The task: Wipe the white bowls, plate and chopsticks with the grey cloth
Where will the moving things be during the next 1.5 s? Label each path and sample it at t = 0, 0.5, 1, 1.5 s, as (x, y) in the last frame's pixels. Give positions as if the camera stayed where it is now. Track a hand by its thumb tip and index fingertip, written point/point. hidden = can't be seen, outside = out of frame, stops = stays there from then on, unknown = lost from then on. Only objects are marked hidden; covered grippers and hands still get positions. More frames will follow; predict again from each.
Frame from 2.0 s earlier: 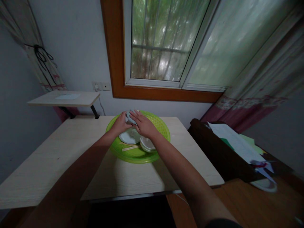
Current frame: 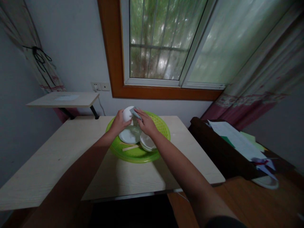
grey cloth: (135, 114) (131, 116) (144, 117) (143, 115)
right hand: (138, 118)/(133, 112) (135, 122)/(129, 115) (143, 113)/(140, 115) (138, 116)/(138, 114)

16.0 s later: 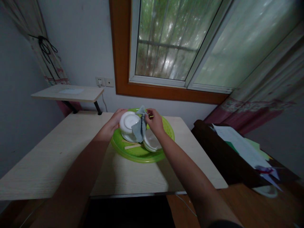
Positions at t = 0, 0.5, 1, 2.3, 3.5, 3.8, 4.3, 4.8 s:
grey cloth: (140, 125) (131, 114) (133, 118) (129, 116) (131, 132) (130, 130) (128, 128) (131, 128)
right hand: (145, 116)/(145, 111) (137, 123)/(132, 118) (138, 119)/(135, 114) (135, 123)/(131, 116) (134, 131)/(133, 130) (133, 131)/(130, 126) (133, 129)/(128, 122) (135, 122)/(136, 116)

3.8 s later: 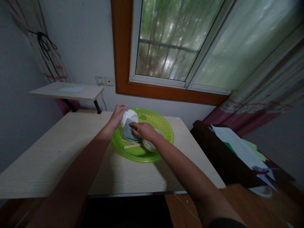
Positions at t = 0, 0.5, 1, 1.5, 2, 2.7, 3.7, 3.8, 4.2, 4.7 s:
white bowl with red pattern: (130, 118) (130, 117) (129, 118) (129, 119) (130, 121) (130, 123) (130, 118) (131, 118) (136, 116) (139, 118)
grey cloth: (129, 130) (128, 127) (131, 128) (133, 130) (143, 122) (133, 117) (143, 121) (143, 120) (147, 119) (143, 113)
left hand: (126, 108)/(125, 106) (124, 107)/(123, 105) (127, 108)/(125, 106) (126, 108)/(125, 106) (127, 109)/(126, 107) (129, 110)/(128, 107) (125, 106)/(124, 105) (125, 106)/(124, 105) (129, 107)/(131, 110) (138, 122)/(136, 113)
right hand: (133, 130)/(130, 126) (133, 129)/(127, 121) (135, 122)/(136, 116) (141, 119)/(140, 119) (144, 115)/(145, 115) (134, 123)/(131, 119) (137, 121)/(143, 115) (137, 120)/(143, 114) (142, 116)/(148, 110) (142, 120)/(142, 111)

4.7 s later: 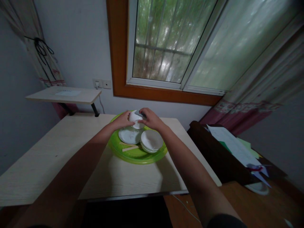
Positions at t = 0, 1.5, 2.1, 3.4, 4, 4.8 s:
grey cloth: (140, 115) (141, 117) (133, 116) (140, 119) (133, 112) (141, 117)
left hand: (135, 124)/(134, 115) (131, 121)/(127, 114) (131, 123)/(127, 115) (131, 121)/(125, 114) (134, 125)/(130, 116) (132, 123)/(127, 115)
right hand: (139, 122)/(139, 113) (143, 118)/(139, 116) (135, 123)/(128, 119) (140, 117)/(137, 111) (135, 123)/(130, 115) (143, 116)/(139, 110)

